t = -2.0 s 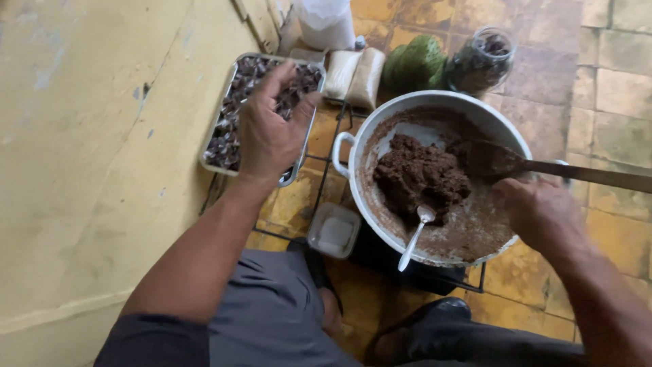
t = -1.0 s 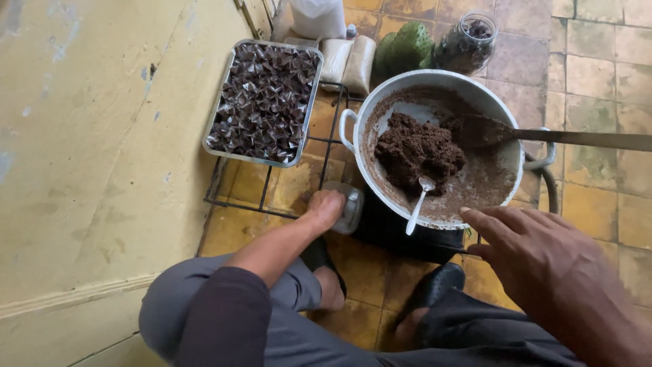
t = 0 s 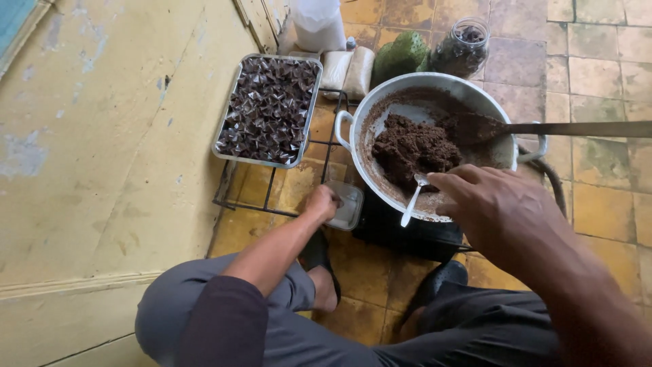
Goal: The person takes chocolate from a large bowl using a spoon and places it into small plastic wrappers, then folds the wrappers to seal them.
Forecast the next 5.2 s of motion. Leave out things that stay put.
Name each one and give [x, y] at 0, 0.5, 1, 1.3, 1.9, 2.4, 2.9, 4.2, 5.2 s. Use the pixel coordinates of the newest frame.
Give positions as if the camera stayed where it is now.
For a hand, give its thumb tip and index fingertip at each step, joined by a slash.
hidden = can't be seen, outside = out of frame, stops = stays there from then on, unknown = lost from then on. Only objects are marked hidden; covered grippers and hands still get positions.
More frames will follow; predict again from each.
small clear plastic wrapper: hidden hidden hidden [345, 203] [399, 175] [415, 171] [449, 169] [444, 184] [391, 109]
left hand: [341, 206]/[340, 205] [340, 205]/[336, 207] [335, 213]/[337, 204] [344, 200]/[343, 198] [395, 192]/[391, 191] [404, 179]/[402, 188] [367, 194]/[365, 194] [442, 191]/[434, 176] [382, 98]/[384, 101]
right hand: [444, 204]/[431, 176] [444, 205]/[437, 175] [449, 206]/[443, 172] [421, 210]/[418, 187] [400, 187]/[400, 179] [428, 176]/[418, 173] [472, 170]/[464, 166] [451, 187]/[452, 179] [402, 223]/[403, 217]

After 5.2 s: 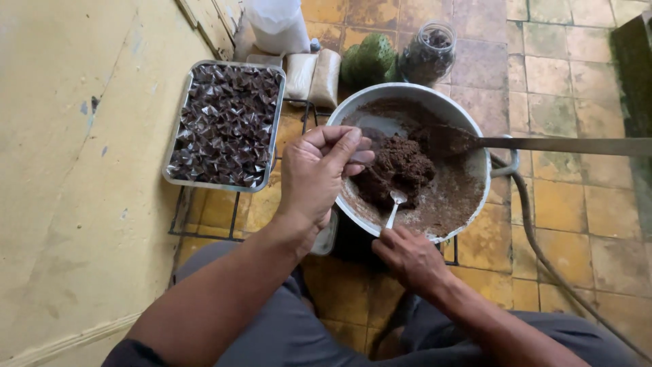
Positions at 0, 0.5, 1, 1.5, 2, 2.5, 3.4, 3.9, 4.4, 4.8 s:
small metal spoon: [393, 212] [415, 191] [414, 190] [420, 191] [416, 187] [425, 185] [414, 193] [423, 187] [415, 186] [415, 187]
left hand: [356, 132]/[357, 133] [362, 135]/[363, 137] [366, 137]/[366, 139] [353, 145]/[355, 146] [348, 149]/[349, 151] stops
right hand: [380, 248]/[381, 242] [421, 197]/[417, 193] [421, 201]/[414, 200] [429, 202]/[424, 201] [424, 201]/[418, 198] [432, 195]/[428, 196] [422, 197]/[417, 197] [430, 190]/[427, 187] [423, 193]/[418, 192] [426, 196]/[418, 196]

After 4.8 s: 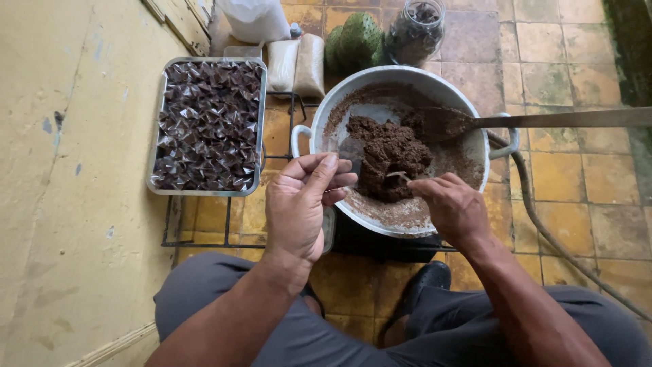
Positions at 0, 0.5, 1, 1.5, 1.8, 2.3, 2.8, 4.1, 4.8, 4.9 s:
small metal spoon: [409, 180] [407, 184] [412, 179] [416, 177] [406, 181] [414, 188] [418, 177] [419, 177] [428, 182] [430, 179]
small clear plastic wrapper: [348, 154] [348, 157] [346, 157] [347, 155] [347, 155] [349, 158] [350, 156] [352, 162] [352, 167] [352, 167]
right hand: [421, 188]/[413, 189] [419, 189]/[414, 190] [423, 187]/[420, 184] [427, 184]/[422, 183] [423, 187]/[412, 190] [428, 192]/[421, 194] [426, 184]/[421, 184] [428, 184]/[425, 181] [438, 180]/[429, 180] [441, 180]/[431, 179]

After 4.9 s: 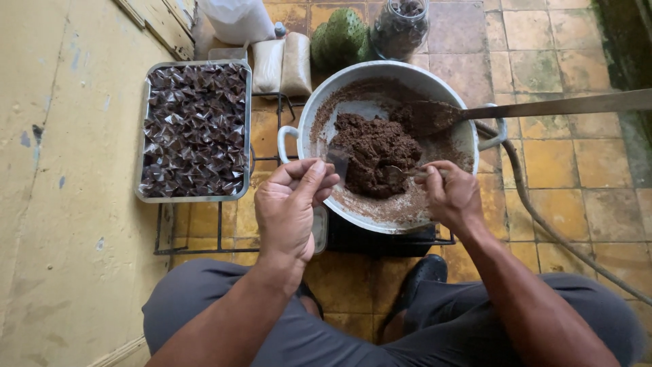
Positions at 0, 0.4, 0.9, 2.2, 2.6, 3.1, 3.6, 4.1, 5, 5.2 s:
small metal spoon: [419, 171] [428, 173] [461, 161] [391, 184] [396, 187] [411, 192] [423, 187] [426, 176] [412, 189] [423, 188]
small clear plastic wrapper: [335, 164] [335, 164] [340, 170] [353, 175] stops
left hand: [320, 164]/[318, 163] [321, 166]/[314, 163] [338, 175]/[332, 166] [338, 178]/[323, 153] [336, 177]/[324, 154] [341, 179]/[325, 154] [341, 179]/[331, 155] stops
right hand: [430, 172]/[420, 172] [453, 165]/[440, 166] [493, 161]/[480, 155] [439, 212]/[436, 205] [441, 212]/[439, 209] [472, 200]/[464, 195] [466, 197]/[457, 190] [482, 201]/[475, 194] [461, 214]/[460, 207] [471, 208]/[471, 202]

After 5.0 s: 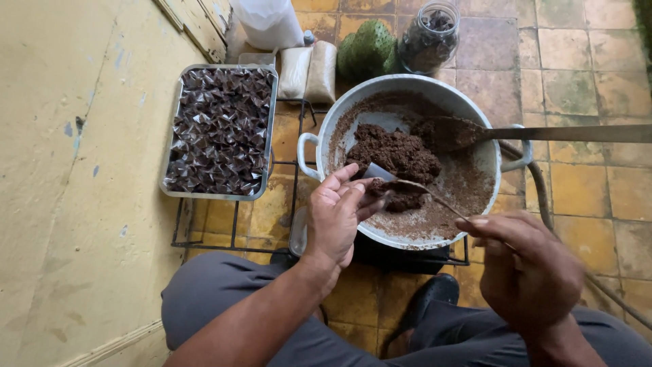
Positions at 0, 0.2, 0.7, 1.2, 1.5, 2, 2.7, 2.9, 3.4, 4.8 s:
small metal spoon: [443, 203] [455, 203] [413, 203] [399, 220] [401, 239] stops
small clear plastic wrapper: [376, 182] [376, 183] [358, 171] [364, 173] [371, 169] [396, 155] [412, 192] stops
left hand: [361, 187]/[356, 164] [360, 186]/[355, 164] [337, 175]/[334, 157] [343, 178]/[342, 156] [349, 175]/[348, 153] [372, 160]/[368, 135] [392, 185]/[391, 153] [391, 189]/[393, 155] [394, 193]/[393, 149] [429, 216]/[401, 139]
right hand: [482, 231]/[482, 224] [494, 226]/[493, 220] [424, 215]/[416, 217] [406, 257]/[398, 229] [451, 197]/[467, 222] [473, 183]/[476, 163] [437, 213]/[443, 203] [437, 212]/[441, 208] [438, 211]/[443, 201] [440, 210]/[440, 206]

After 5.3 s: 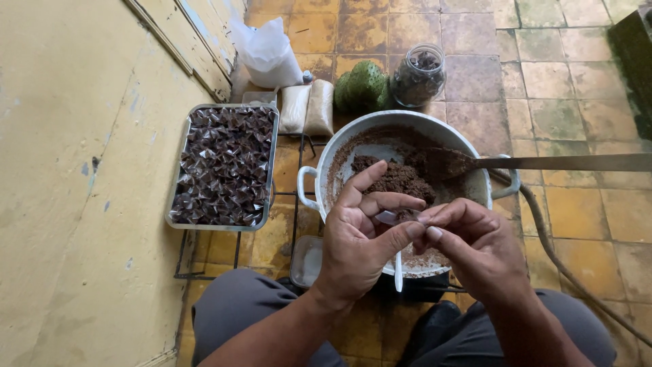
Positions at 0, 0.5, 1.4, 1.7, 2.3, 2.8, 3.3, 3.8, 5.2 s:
small clear plastic wrapper: [404, 218] [405, 216] [406, 214] [405, 214] [404, 213] [407, 210] [415, 219] [418, 227] [406, 215]
left hand: [414, 231]/[384, 166] [415, 227]/[380, 162] [409, 224]/[376, 162] [408, 224]/[377, 162] [405, 220]/[376, 163] [395, 215]/[370, 159] [411, 227]/[387, 166] [421, 237]/[397, 170] [414, 223]/[385, 170]
right hand: [432, 233]/[434, 229] [435, 235]/[435, 229] [433, 237]/[435, 229] [433, 237]/[434, 229] [432, 238]/[433, 229] [436, 233]/[447, 201] [439, 230]/[432, 217] [447, 226]/[433, 220] [427, 230]/[425, 207]

